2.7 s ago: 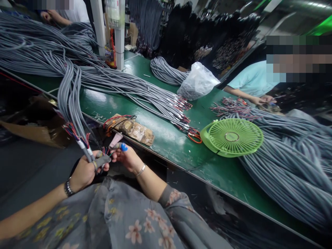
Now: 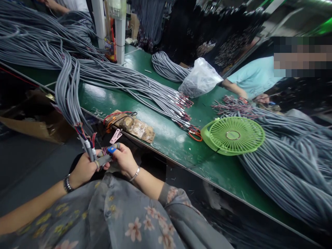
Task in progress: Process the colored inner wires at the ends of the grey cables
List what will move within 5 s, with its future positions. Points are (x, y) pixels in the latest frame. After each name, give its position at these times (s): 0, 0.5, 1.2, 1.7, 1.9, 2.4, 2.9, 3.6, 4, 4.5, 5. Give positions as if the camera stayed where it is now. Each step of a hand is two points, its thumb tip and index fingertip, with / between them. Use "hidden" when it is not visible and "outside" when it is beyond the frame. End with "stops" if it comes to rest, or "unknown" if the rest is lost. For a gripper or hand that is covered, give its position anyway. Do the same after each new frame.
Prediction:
left hand: (114, 158)/(106, 163) (111, 155)/(104, 159) (111, 152)/(102, 157) (117, 150)/(108, 155) (118, 150)/(109, 155) (113, 152)/(106, 157) (114, 149)/(108, 154) (112, 150)/(105, 152) (112, 149)/(104, 154) (115, 158)/(108, 162) (113, 153)/(105, 159)
right hand: (103, 145)/(113, 149) (100, 150)/(109, 151) (117, 130)/(115, 143) (116, 125)/(109, 135) (116, 125)/(110, 135) (115, 128)/(111, 138) (115, 125)/(110, 133) (115, 127)/(111, 137) (115, 125)/(111, 134) (103, 152)/(109, 152) (103, 151)/(112, 153)

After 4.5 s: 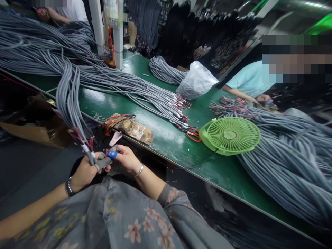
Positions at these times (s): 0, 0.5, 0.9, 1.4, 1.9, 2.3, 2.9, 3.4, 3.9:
left hand: (115, 161)/(108, 165) (112, 155)/(105, 161) (112, 154)/(106, 157) (116, 152)/(109, 157) (114, 152)/(107, 157) (115, 154)/(107, 159) (115, 151)/(107, 156) (114, 155)/(104, 160) (113, 151)/(105, 155)
right hand: (103, 154)/(109, 155) (103, 154)/(112, 155) (115, 131)/(111, 143) (116, 128)/(110, 139) (115, 127)/(111, 137) (118, 127)/(111, 138) (114, 129)/(110, 138) (118, 127)/(111, 139) (114, 131)/(114, 141)

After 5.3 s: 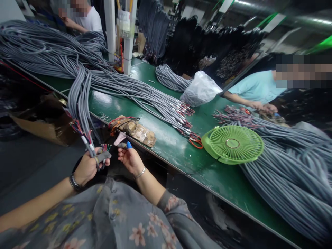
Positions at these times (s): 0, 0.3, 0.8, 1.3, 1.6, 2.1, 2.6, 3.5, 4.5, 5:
bunch of grey cables with colored wire ends: (79, 112) (80, 115) (80, 114) (81, 111) (81, 108) (81, 107) (82, 107) (79, 123) (79, 116) (80, 113)
left hand: (114, 153)/(107, 157) (115, 154)/(107, 160) (115, 158)/(109, 165) (114, 156)/(109, 161) (113, 151)/(107, 153) (116, 150)/(109, 153) (112, 155)/(106, 157) (120, 171)/(127, 161) (110, 159)/(109, 157) (110, 154)/(106, 161)
right hand: (122, 138)/(119, 147) (123, 145)/(120, 151) (101, 154)/(109, 154) (107, 151)/(114, 153) (120, 134)/(117, 145) (119, 127)/(115, 138) (126, 132)/(121, 143) (113, 171)/(113, 172) (102, 167)/(108, 165) (108, 157)/(111, 160)

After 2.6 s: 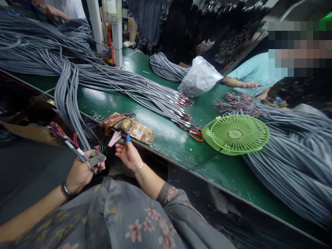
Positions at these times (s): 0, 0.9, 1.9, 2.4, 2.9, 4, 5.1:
bunch of grey cables with colored wire ends: (68, 109) (69, 126) (67, 119) (68, 114) (68, 112) (67, 111) (67, 110)
left hand: (108, 157)/(102, 160) (120, 171)/(125, 160) (106, 162)/(106, 159) (106, 156)/(103, 164) (110, 165)/(104, 169) (112, 163)/(107, 170) (110, 158)/(103, 168)
right hand: (122, 131)/(118, 143) (111, 173)/(111, 174) (99, 171)/(107, 167) (105, 159)/(109, 161) (94, 158)/(107, 156) (96, 159)/(108, 157) (117, 140)/(116, 150)

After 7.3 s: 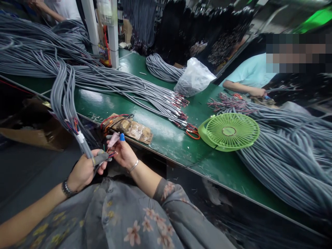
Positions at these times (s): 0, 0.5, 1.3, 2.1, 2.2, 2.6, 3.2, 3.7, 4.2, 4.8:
left hand: (113, 156)/(105, 163) (112, 155)/(105, 160) (109, 157)/(101, 162) (114, 160)/(106, 167) (114, 159)/(106, 165) (109, 156)/(102, 162) (111, 159)/(103, 164) (114, 162)/(104, 168) (111, 160)/(103, 165) (111, 154)/(104, 159)
right hand: (116, 127)/(109, 139) (114, 131)/(113, 143) (115, 128)/(109, 140) (99, 155)/(109, 157) (100, 153)/(109, 156) (100, 156)/(110, 157) (97, 153)/(108, 155) (102, 153)/(109, 155) (103, 152)/(110, 154) (113, 127)/(109, 140)

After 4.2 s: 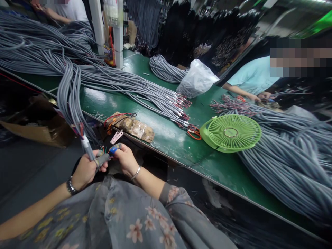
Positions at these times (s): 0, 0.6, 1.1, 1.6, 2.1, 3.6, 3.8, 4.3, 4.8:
left hand: (114, 156)/(105, 161) (114, 151)/(106, 155) (118, 151)/(109, 156) (115, 151)/(108, 155) (116, 148)/(110, 153) (113, 152)/(105, 156) (112, 155)/(105, 159) (115, 160)/(109, 163) (115, 160)/(108, 164)
right hand: (105, 149)/(112, 151) (116, 125)/(112, 137) (116, 124)/(112, 136) (118, 127)/(114, 138) (116, 125)/(111, 136) (119, 125)/(111, 140) (108, 141)/(109, 149) (110, 150)/(111, 152) (105, 153)/(113, 155)

